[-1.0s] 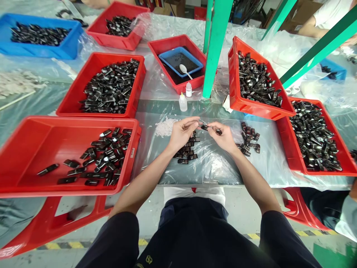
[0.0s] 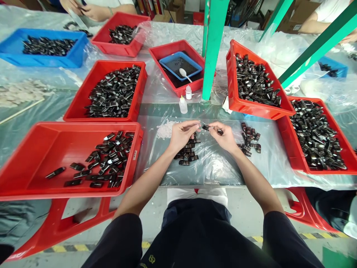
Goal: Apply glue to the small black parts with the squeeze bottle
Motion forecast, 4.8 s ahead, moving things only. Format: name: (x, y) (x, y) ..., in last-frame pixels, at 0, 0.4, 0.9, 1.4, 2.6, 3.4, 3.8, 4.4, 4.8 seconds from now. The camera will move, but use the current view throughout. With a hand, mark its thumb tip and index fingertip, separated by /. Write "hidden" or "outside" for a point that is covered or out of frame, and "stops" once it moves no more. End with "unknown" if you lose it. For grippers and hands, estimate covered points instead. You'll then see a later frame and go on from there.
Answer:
handful of small black parts: (220, 132) (219, 132) (218, 133) (217, 134) (211, 139) (214, 136) (214, 136) (215, 134) (219, 132)
small black plastic part: (205, 127) (205, 127) (203, 128) (203, 127) (207, 135) hidden hidden hidden hidden
small black plastic part: hidden hidden hidden hidden (193, 136) (195, 134) (194, 132) (201, 129) (208, 125)
left hand: (201, 126)/(200, 123) (202, 127)/(199, 125) (202, 127)/(199, 128) (201, 127)/(200, 128) (205, 133)/(204, 132) (200, 134)/(202, 132) (200, 133)/(201, 130) (198, 131)/(199, 123) (201, 141)/(200, 142)
right hand: (207, 128)/(207, 128) (206, 129)/(206, 129) (205, 129)/(204, 129) (207, 128)/(204, 128) (207, 122)/(201, 135) (201, 135)/(202, 132) (203, 135)/(201, 132) (204, 131)/(204, 136) (208, 129)/(208, 131)

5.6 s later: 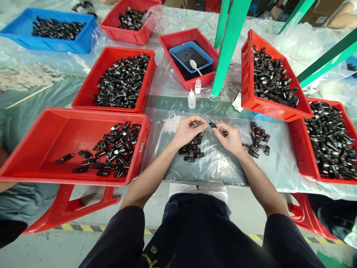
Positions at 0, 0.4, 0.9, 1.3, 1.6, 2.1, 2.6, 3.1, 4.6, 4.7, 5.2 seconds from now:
handful of small black parts: (225, 132) (224, 134) (220, 137) (222, 140) (223, 137) (221, 135) (235, 125) (231, 127) (224, 133) (223, 137) (226, 134)
small black plastic part: hidden hidden hidden hidden hidden (206, 132) (223, 116) (217, 120) (213, 122) (212, 121) hidden
left hand: (209, 125)/(205, 126) (211, 125)/(207, 128) (211, 127)/(208, 125) (211, 124)/(208, 126) (206, 127)/(205, 126) (209, 133)/(210, 132) (210, 131)/(211, 133) (210, 131)/(212, 132) (211, 122)/(211, 118) (211, 122)/(209, 116) (201, 121)/(202, 120)
right hand: (213, 128)/(212, 129) (212, 130)/(210, 130) (211, 131)/(208, 130) (216, 122)/(211, 132) (216, 122)/(215, 132) (208, 134)/(209, 135) (225, 119)/(224, 125) (219, 123)/(218, 128) (214, 124)/(213, 131) (218, 118)/(212, 131) (220, 118)/(220, 128)

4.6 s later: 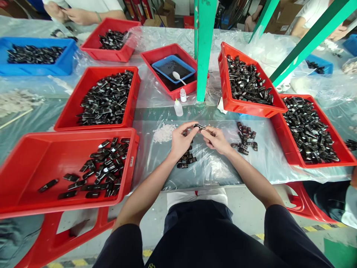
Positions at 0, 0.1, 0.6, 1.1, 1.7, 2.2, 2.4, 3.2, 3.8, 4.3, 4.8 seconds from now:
handful of small black parts: (211, 136) (211, 140) (214, 137) (215, 133) (214, 134) (224, 126) (221, 128) (214, 133) stops
small black plastic part: hidden hidden hidden (188, 131) (201, 128) (213, 116) (209, 119) (201, 128) (201, 128) (198, 130) hidden
left hand: (198, 127)/(197, 123) (197, 127)/(195, 121) (189, 128)/(190, 126) (190, 133)/(192, 132) (197, 129)/(197, 118) (205, 143)/(211, 141) (204, 139)/(206, 141) (198, 126)/(196, 125) (197, 127)/(196, 126) (197, 125)/(193, 125) (189, 124)/(191, 123)
right hand: (200, 129)/(201, 135) (204, 123)/(201, 135) (205, 122)/(207, 131) (202, 129)/(205, 132) (204, 131)/(205, 134) (213, 121)/(215, 125) (210, 123)/(212, 127) (202, 132)/(202, 135) (202, 133)/(203, 136) (199, 132)/(201, 138) (206, 121)/(207, 130)

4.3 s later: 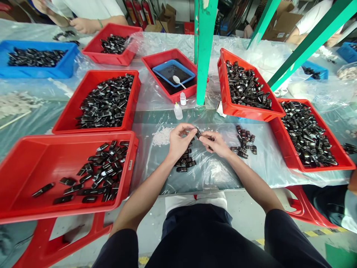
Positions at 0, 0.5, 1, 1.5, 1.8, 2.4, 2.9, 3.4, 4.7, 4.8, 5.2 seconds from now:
handful of small black parts: (211, 139) (212, 139) (212, 142) (219, 131) (216, 133) (212, 137) (209, 139) (209, 142) (217, 131) (217, 131) (211, 136)
small black plastic part: hidden hidden (191, 135) (207, 125) (204, 128) (199, 133) (199, 132) hidden hidden hidden hidden
small black plastic part: hidden hidden hidden hidden hidden hidden hidden hidden (206, 124) (206, 124) (199, 131)
left hand: (196, 129)/(193, 128) (189, 127)/(190, 126) (194, 137)/(195, 137) (199, 135)/(201, 134) (196, 133)/(198, 135) (198, 131)/(196, 132) (199, 131)/(197, 128) (192, 129)/(192, 128) (202, 135)/(204, 136) (200, 134)/(202, 135) (193, 127)/(192, 129)
right hand: (199, 136)/(200, 141) (206, 125)/(206, 134) (202, 131)/(204, 137) (207, 128)/(208, 130) (204, 131)/(205, 132) (199, 137)/(201, 139) (198, 135)/(201, 139) (201, 130)/(202, 136) (206, 128)/(208, 130) (206, 129)/(207, 130) (201, 135)/(202, 137)

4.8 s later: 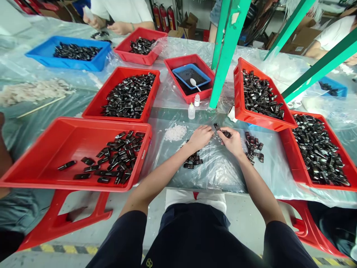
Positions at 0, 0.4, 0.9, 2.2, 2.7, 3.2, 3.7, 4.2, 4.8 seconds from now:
handful of small black parts: (227, 134) (221, 138) (220, 140) (216, 144) (222, 143) (222, 140) (225, 136) (227, 135) (223, 138)
small black plastic part: (216, 127) (209, 132) (207, 135) (214, 137) hidden hidden hidden hidden hidden
small black plastic part: hidden hidden hidden hidden hidden (199, 143) (214, 130) (216, 129) (211, 132)
left hand: (209, 135)/(211, 136) (205, 127)/(203, 129) (207, 131)/(204, 133) (212, 134)/(212, 131) (200, 137)/(198, 138) (200, 145)/(200, 145) (209, 132)/(210, 131) (207, 133)/(208, 134) (209, 129)/(207, 131)
right hand: (216, 131)/(217, 133) (211, 136)/(211, 138) (209, 138)/(209, 139) (211, 130)/(210, 137) (215, 132)/(216, 133) (211, 136)/(213, 136) (216, 134)/(216, 134) (217, 133)/(217, 133) (213, 135)/(213, 135)

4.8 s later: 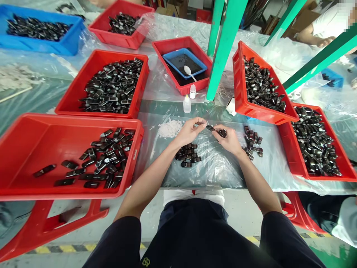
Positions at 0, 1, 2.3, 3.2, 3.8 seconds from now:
handful of small black parts: (222, 133) (219, 136) (124, 141) hidden hidden
right hand: (212, 131)/(211, 130) (206, 132)/(209, 133) (89, 127)/(112, 134) (99, 125)/(117, 122) (208, 134)/(205, 132)

